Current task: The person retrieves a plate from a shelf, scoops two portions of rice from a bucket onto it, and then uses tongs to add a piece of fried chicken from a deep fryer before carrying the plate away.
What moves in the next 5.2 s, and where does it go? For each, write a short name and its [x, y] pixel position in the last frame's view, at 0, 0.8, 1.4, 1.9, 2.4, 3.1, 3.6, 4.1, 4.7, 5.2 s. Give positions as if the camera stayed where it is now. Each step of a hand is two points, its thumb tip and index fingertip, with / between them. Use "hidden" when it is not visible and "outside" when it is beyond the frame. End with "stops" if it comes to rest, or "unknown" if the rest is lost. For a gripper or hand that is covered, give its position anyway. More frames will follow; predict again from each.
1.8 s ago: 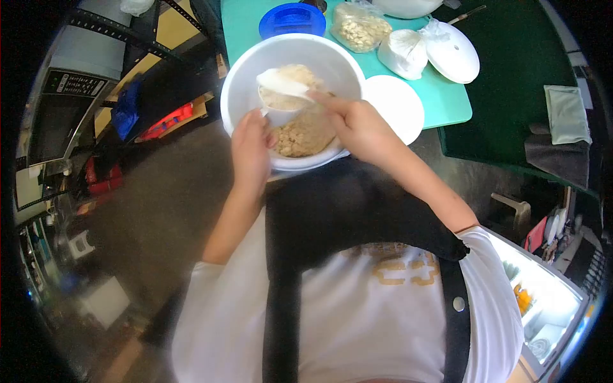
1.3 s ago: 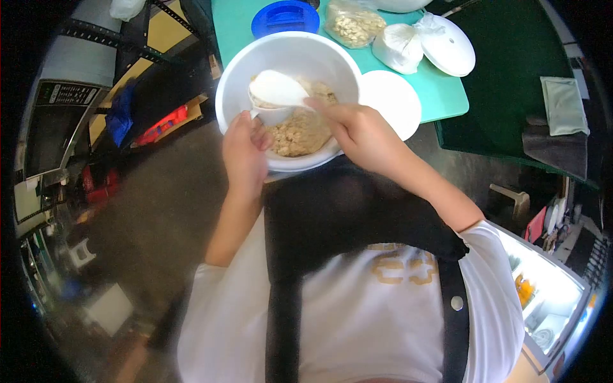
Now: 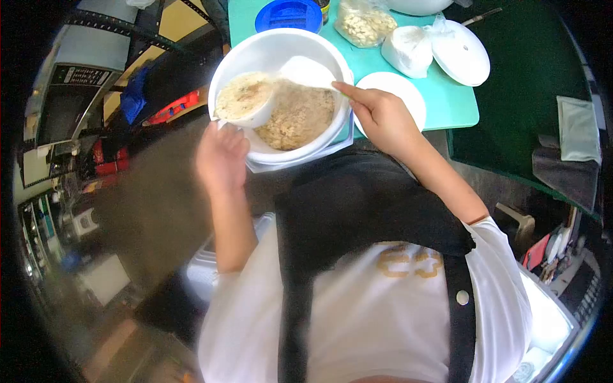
white measuring cup: [245, 100] [289, 111] [280, 119] [283, 115] [264, 114] [260, 118] [306, 114] [424, 104] [331, 96] [270, 103]
white rice paddle with green handle: [312, 75] [329, 92] [310, 118] [281, 65] [290, 54] [301, 49] [419, 36] [486, 89] [409, 71] [320, 79]
left hand: [212, 119]/[221, 129] [264, 131]/[269, 128] [266, 133]/[279, 132] [268, 133]/[282, 136] [246, 142]/[256, 142] [235, 149]/[249, 164] [272, 143]/[284, 150] [394, 115]/[401, 103] [304, 126]/[318, 122] [249, 131]/[264, 130]
right hand: [358, 103]/[339, 83] [340, 98]/[317, 86] [356, 105]/[323, 99] [336, 68]/[303, 64] [338, 73]/[318, 55] [342, 75]/[330, 55] [430, 67]/[429, 48] [490, 119]/[492, 104] [448, 103]/[446, 79] [370, 93]/[354, 74]

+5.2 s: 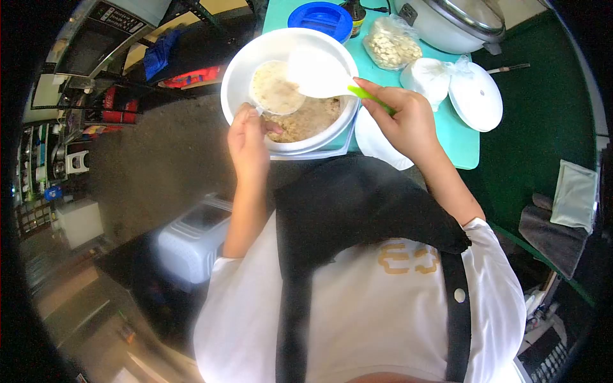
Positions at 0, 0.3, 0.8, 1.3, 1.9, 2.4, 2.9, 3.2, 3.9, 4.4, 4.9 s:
white measuring cup: [278, 88] [270, 81] [268, 81] [260, 90] [260, 92] [341, 112] [389, 137] [381, 123] [384, 131] [404, 119] [272, 73]
white rice paddle with green handle: [328, 78] [314, 78] [318, 67] [271, 78] [275, 87] [429, 79] [481, 140] [487, 146] [478, 150] [423, 153] [424, 90]
left hand: [252, 108]/[266, 112] [253, 102]/[266, 104] [242, 98]/[255, 106] [233, 102]/[245, 99] [230, 106]/[242, 105] [294, 109]/[314, 108] [381, 129]/[380, 134] [386, 135]/[381, 132] [386, 144]/[383, 142] [387, 125]/[392, 133] [275, 82]/[268, 82]
right hand: [370, 101]/[360, 80] [350, 99]/[345, 83] [354, 89]/[347, 78] [314, 92]/[301, 75] [320, 102]/[309, 85] [442, 107]/[438, 95] [486, 165]/[480, 156] [492, 168]/[485, 159] [482, 173]/[477, 165] [435, 164]/[435, 158] [431, 119]/[432, 108]

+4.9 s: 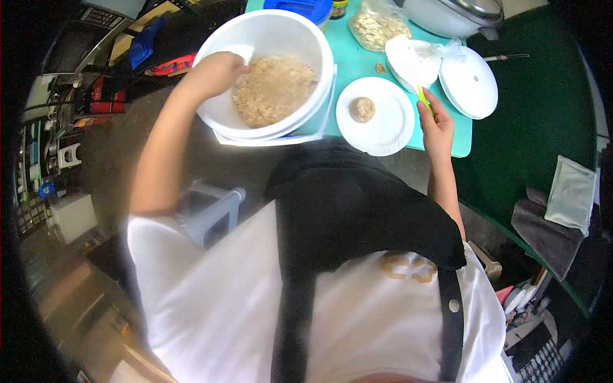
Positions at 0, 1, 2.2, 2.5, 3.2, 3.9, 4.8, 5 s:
white measuring cup: [239, 57] [269, 111] [252, 62] [251, 65] [245, 63] [247, 67] [241, 60] [242, 55]
white rice paddle with green handle: [410, 71] [275, 24] [286, 48] [261, 50] [249, 47] [247, 56] [247, 26] [232, 61]
left hand: [242, 67]/[237, 67] [278, 83]/[275, 90] [219, 66]/[223, 73] [224, 70]/[232, 73] [219, 69]/[228, 71] [213, 71]/[226, 66] [210, 74]/[224, 73] [208, 72]/[223, 67]
right hand: [416, 104]/[418, 91] [296, 58]/[300, 41] [317, 79]/[309, 58] [295, 79]/[283, 59] [292, 69]/[276, 53] [301, 80]/[276, 57] [283, 62]/[266, 39] [274, 87]/[252, 66]

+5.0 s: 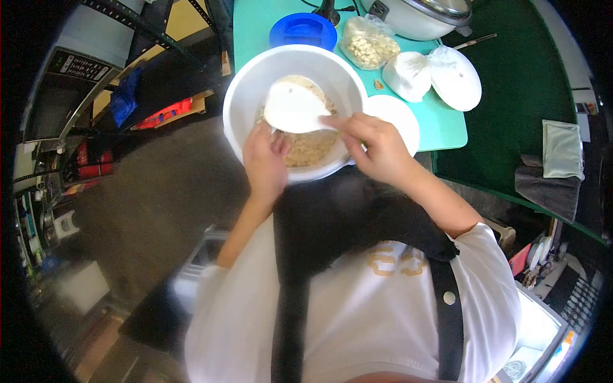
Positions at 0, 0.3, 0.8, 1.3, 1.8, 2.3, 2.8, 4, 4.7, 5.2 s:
white measuring cup: [297, 101] [298, 102] [297, 111] [299, 108] [304, 112] [418, 144] [405, 139] [367, 143] [375, 139] [375, 139]
white rice paddle with green handle: [301, 109] [295, 110] [311, 98] [317, 96] [453, 107] [483, 137] [484, 149] [457, 120] [373, 137] [373, 137]
left hand: [266, 121]/[275, 114] [260, 123]/[267, 114] [266, 127]/[272, 117] [265, 125]/[269, 116] [267, 136]/[271, 127] [402, 133]/[400, 133] [407, 155]/[403, 151] [352, 147]/[344, 143] [320, 141]/[312, 130] [342, 165]/[338, 158]
right hand: [349, 132]/[327, 114] [345, 130]/[325, 114] [350, 123]/[331, 107] [354, 121]/[336, 106] [453, 125]/[449, 110] [482, 155]/[479, 142] [483, 166]/[481, 153] [457, 135]/[459, 121] [463, 97]/[473, 98] [471, 99]/[465, 96]

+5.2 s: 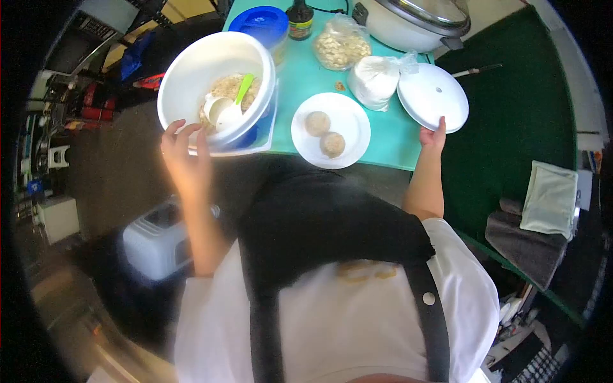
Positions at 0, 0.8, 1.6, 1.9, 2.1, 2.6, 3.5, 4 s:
white plate: [330, 130] [330, 130] [330, 130] [331, 132] [330, 132] [347, 181] [454, 315] [504, 294]
round white bucket lid: [433, 97] [225, 78] [219, 90] [219, 90] [219, 90] [219, 90] hidden hidden
left hand: [201, 133]/[197, 124] [129, 105]/[151, 91] [212, 152]/[215, 143] [303, 152]/[296, 143] [303, 140]/[297, 135] [316, 172]/[319, 163] [465, 309]/[469, 304] [509, 291]/[511, 286]
right hand: [443, 115]/[439, 112] [299, 58]/[281, 55] [379, 124]/[375, 131] [370, 133]/[372, 132] [370, 132]/[371, 129] [379, 210]/[381, 208] [448, 344]/[449, 341] [506, 312]/[506, 309]

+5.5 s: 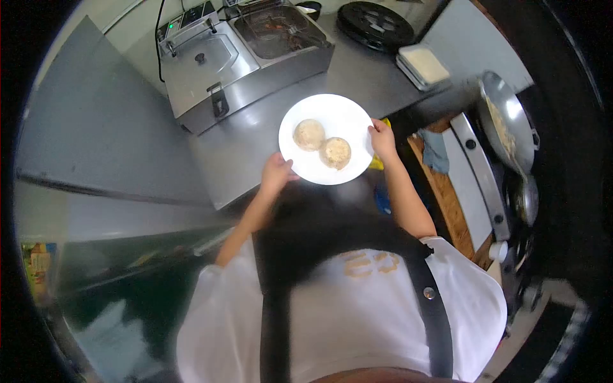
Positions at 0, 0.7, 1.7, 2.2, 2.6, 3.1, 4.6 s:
white plate: [327, 139] [321, 120] [318, 128] stops
steel fryer lid with black knob: [204, 69] [204, 69] [197, 86] [193, 77] [195, 61] outside [371, 23]
wire fryer basket with black handle: [217, 99] [217, 99] [217, 99] [206, 115] [200, 100] [223, 65] [209, 64]
left hand: [292, 158]/[292, 154] [298, 142]/[294, 142] [223, 124]/[228, 119] [221, 128]/[223, 121] [224, 129]/[224, 122] [232, 121]/[231, 116] [238, 110]/[233, 105]
right hand: [370, 124]/[367, 119] [349, 102]/[346, 97] [200, 74]/[201, 66] [193, 64]/[195, 55] [194, 50]/[194, 41] outside [262, 47]/[270, 37]

